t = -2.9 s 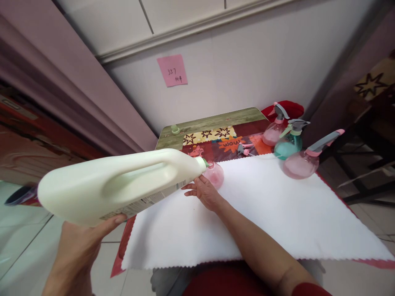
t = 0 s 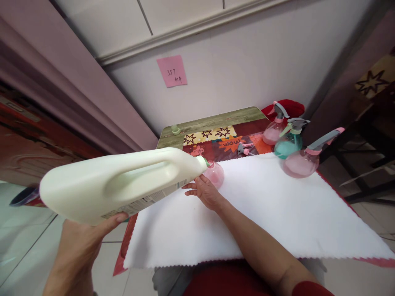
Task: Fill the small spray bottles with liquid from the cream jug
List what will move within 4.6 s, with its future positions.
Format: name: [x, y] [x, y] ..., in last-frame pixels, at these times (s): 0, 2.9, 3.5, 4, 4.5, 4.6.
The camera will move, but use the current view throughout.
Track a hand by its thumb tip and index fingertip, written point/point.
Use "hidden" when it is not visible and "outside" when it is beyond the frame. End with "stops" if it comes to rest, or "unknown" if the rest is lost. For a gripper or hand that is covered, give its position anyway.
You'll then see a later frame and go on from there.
cream plastic jug with green spout: [121, 184] [132, 196] [124, 198] [132, 185] [129, 182] [128, 181]
left hand: [127, 210]/[108, 187] [133, 221]/[128, 198] [158, 210]/[154, 189] [160, 197]/[149, 181] [158, 194]/[145, 180] [157, 194]/[145, 180]
right hand: [194, 176]/[187, 173] [193, 185]/[190, 174] [190, 181]/[186, 173] [203, 198]/[205, 202] [204, 202]/[207, 205] [205, 202]/[207, 205]

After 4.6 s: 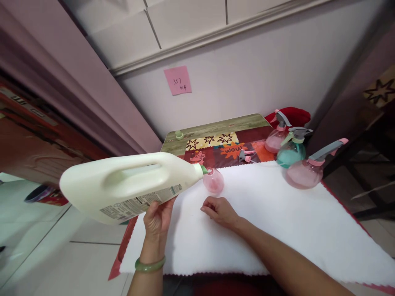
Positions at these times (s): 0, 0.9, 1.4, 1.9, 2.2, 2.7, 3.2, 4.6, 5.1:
left hand: [156, 199]/[146, 184] [157, 195]/[146, 179] [157, 195]/[143, 177] stops
right hand: [203, 209]/[205, 213] [203, 210]/[205, 213] [203, 211]/[206, 214] [203, 211]/[205, 214] [204, 211]/[205, 213] [208, 201]/[209, 206] [209, 190]/[221, 170] stops

